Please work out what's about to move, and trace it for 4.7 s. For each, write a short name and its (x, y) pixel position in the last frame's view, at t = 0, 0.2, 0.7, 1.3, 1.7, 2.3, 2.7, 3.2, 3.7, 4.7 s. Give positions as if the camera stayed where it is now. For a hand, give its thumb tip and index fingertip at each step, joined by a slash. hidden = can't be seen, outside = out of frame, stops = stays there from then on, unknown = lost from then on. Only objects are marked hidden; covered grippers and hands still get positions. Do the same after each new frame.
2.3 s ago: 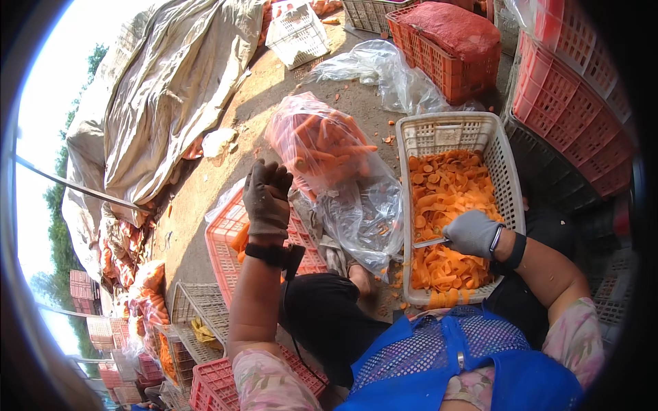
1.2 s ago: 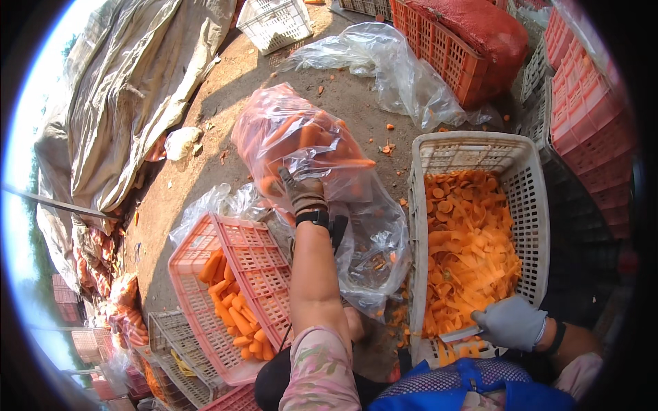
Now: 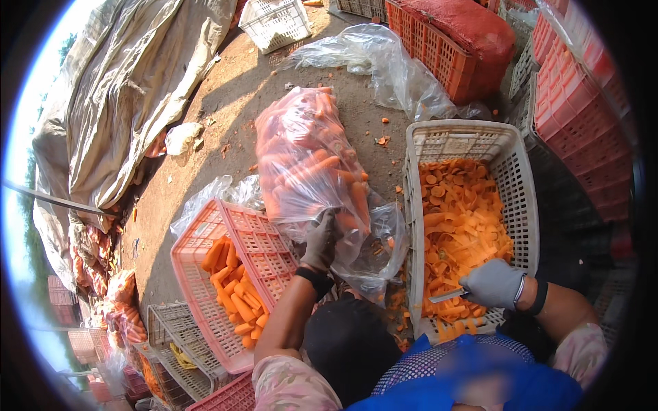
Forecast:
metal peeler knife: (461, 293) (459, 292) (456, 295) (462, 306) (460, 289) (491, 216) (485, 209) (496, 206) (494, 268) (516, 160)
long tapered carrot: hidden hidden hidden hidden (329, 270) (359, 250) (204, 181) (436, 284) (439, 275) (459, 313)
left hand: (334, 208)/(334, 203) (314, 165)/(315, 161) (334, 217)/(336, 204) (356, 251)/(354, 235) (366, 270)/(367, 251) (362, 227)/(371, 224) (140, 108)/(215, 115) (399, 265)/(455, 234) (441, 241)/(464, 240) (464, 279)/(475, 277)
right hand: (475, 292)/(479, 283) (471, 291)/(476, 281) (471, 292)/(477, 282) (479, 303)/(482, 290) (473, 291)/(479, 279) (481, 216)/(471, 222) (471, 218)/(466, 215) (483, 213)/(477, 207) (472, 293)/(468, 280) (500, 172)/(497, 162)

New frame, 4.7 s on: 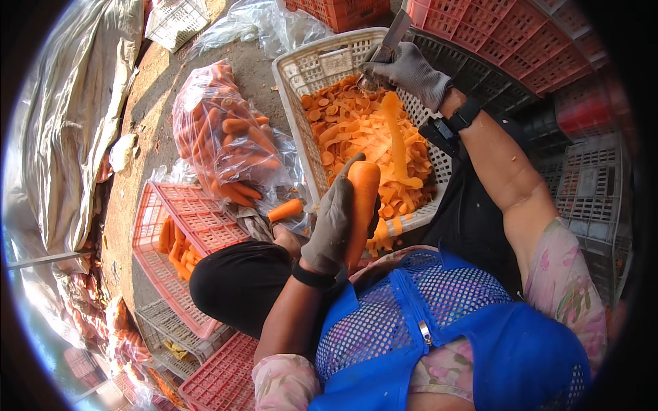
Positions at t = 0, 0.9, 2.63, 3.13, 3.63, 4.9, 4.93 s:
metal peeler knife: (382, 54) hidden hidden (295, 262) (290, 280) (353, 183) (354, 164)
long tapered carrot: (361, 211) (228, 151) (347, 257) (192, 127) (190, 150) (335, 187) (341, 198)
left hand: (343, 170)/(370, 171) (183, 117)/(182, 78) unknown
right hand: (367, 70)/(365, 63) (310, 177)/(303, 188) (316, 246)/(292, 248) (307, 282)/(295, 283) (307, 290)/(308, 304) (347, 212)/(343, 200) (349, 184)/(346, 173)

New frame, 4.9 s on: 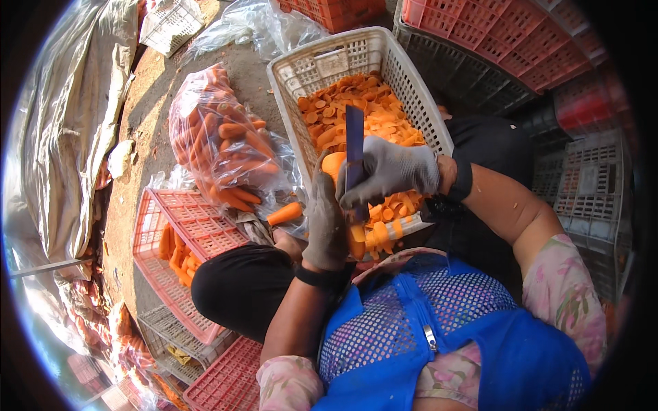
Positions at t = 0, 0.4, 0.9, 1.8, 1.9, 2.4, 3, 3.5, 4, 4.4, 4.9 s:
metal peeler knife: (355, 166) (377, 155) (385, 120) (379, 66) (380, 104) (382, 85) (374, 141) (377, 118) (382, 71) (353, 169) (370, 140)
long tapered carrot: (342, 201) (336, 201) (341, 201) (345, 208) (335, 203) (337, 205) (333, 204) stops
left hand: (327, 175)/(352, 162) (313, 173)/(344, 169) (318, 175)/(351, 172) (318, 177)/(351, 177) (306, 172)/(341, 173) (315, 177)/(348, 174) (307, 173)/(339, 171) (304, 178)/(337, 170) (304, 176)/(340, 170) (302, 172)/(341, 168) (303, 171)/(341, 161)
right hand: (350, 188)/(347, 176) (363, 183)/(360, 171) (365, 151)/(360, 145) (364, 83)/(366, 74) (361, 130)/(360, 122) (361, 111)/(362, 98) (356, 165)/(352, 157) (357, 143)/(357, 134) (356, 87)/(359, 84) (351, 198)/(340, 189) (348, 165)/(345, 157)

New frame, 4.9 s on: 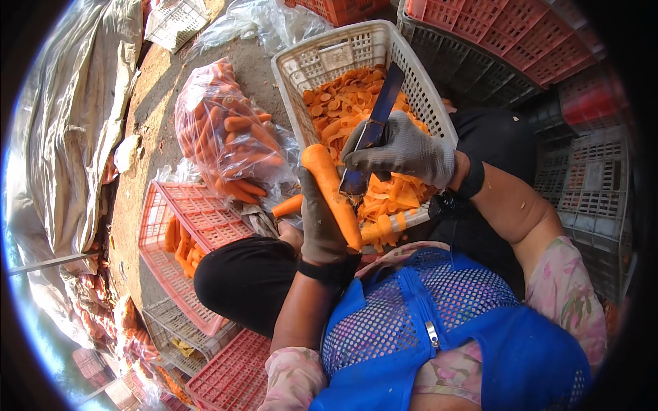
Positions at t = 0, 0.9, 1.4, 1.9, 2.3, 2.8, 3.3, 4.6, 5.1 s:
metal peeler knife: (373, 132) (359, 146) (366, 127) (353, 170) (374, 109) (376, 115) (383, 61) (385, 86) (406, 62)
long tapered carrot: (333, 195) (336, 199) (335, 199) (336, 195) (347, 195) (348, 190) stops
left hand: (307, 163)/(345, 153) (307, 165)/(348, 146) (309, 167)/(343, 159) (352, 179)/(351, 169) (367, 184)/(362, 173) (372, 189)/(358, 172) (361, 181)/(338, 159) (364, 189)/(338, 157) (358, 187)/(342, 170)
right hand: (352, 156)/(349, 149) (348, 178)/(346, 172) (351, 145)/(345, 138) (363, 165)/(348, 149) (359, 125)/(352, 126) (356, 121)/(354, 115) (361, 76)/(365, 74) (363, 92)/(362, 94) (372, 86)/(369, 82)

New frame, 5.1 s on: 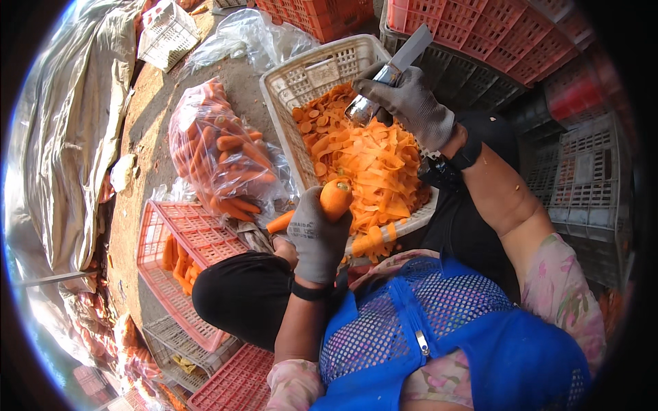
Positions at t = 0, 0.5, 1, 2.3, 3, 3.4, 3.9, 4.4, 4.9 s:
metal peeler knife: (387, 76) (355, 121) (339, 189) (343, 180) (367, 194) (369, 117) (324, 176) (351, 197) (361, 189)
long tapered carrot: (335, 200) (315, 193) (318, 198) (228, 198) hidden hidden hidden hidden hidden
short thick carrot: (283, 222) (283, 222) (283, 222) (283, 222) (297, 231) (272, 199) (307, 174) (321, 191) (321, 203)
left hand: (347, 201)/(331, 186) (345, 192)/(324, 178) (347, 194)/(333, 182) (199, 199)/(213, 187) (310, 218)/(304, 206) (285, 186)/(274, 184) (293, 160)/(326, 159) (297, 176)/(332, 169) (293, 183)/(328, 171)
right hand: (354, 102)/(351, 98) (344, 129)/(345, 127) (347, 183)/(336, 173) (362, 170)/(362, 165) (376, 192)/(374, 181) (349, 131)/(348, 130) (323, 186)/(320, 176) (345, 208)/(339, 196) (348, 207)/(341, 193)

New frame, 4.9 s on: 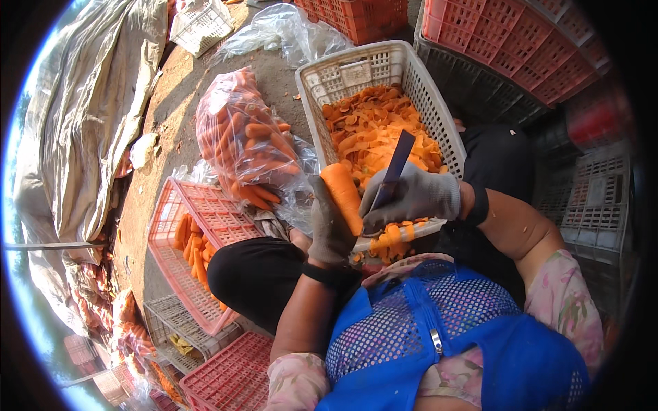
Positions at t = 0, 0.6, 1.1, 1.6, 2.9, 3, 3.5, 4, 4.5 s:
metal peeler knife: (388, 185) (390, 120) (384, 86) (385, 79) (390, 101) (392, 162) (394, 99) (384, 81) (400, 85)
short thick carrot: (343, 198) (343, 200) (353, 209) (370, 217) (345, 204) (348, 203) (341, 203) (355, 219) (352, 211)
left hand: (321, 174)/(355, 167) (311, 176)/(349, 173) (332, 182)/(364, 176) (343, 183)/(372, 180) (320, 183)/(356, 177) (325, 184)/(355, 178) (320, 187)/(355, 178) (325, 192)/(375, 188) (333, 199)/(377, 189)
right hand: (374, 201)/(368, 188) (370, 142)/(375, 139) (369, 102)/(380, 98) (369, 98)/(379, 95) (372, 123)/(377, 116) (373, 193)/(371, 182) (375, 123)/(377, 117) (367, 95)/(375, 96) (380, 105)/(374, 103)

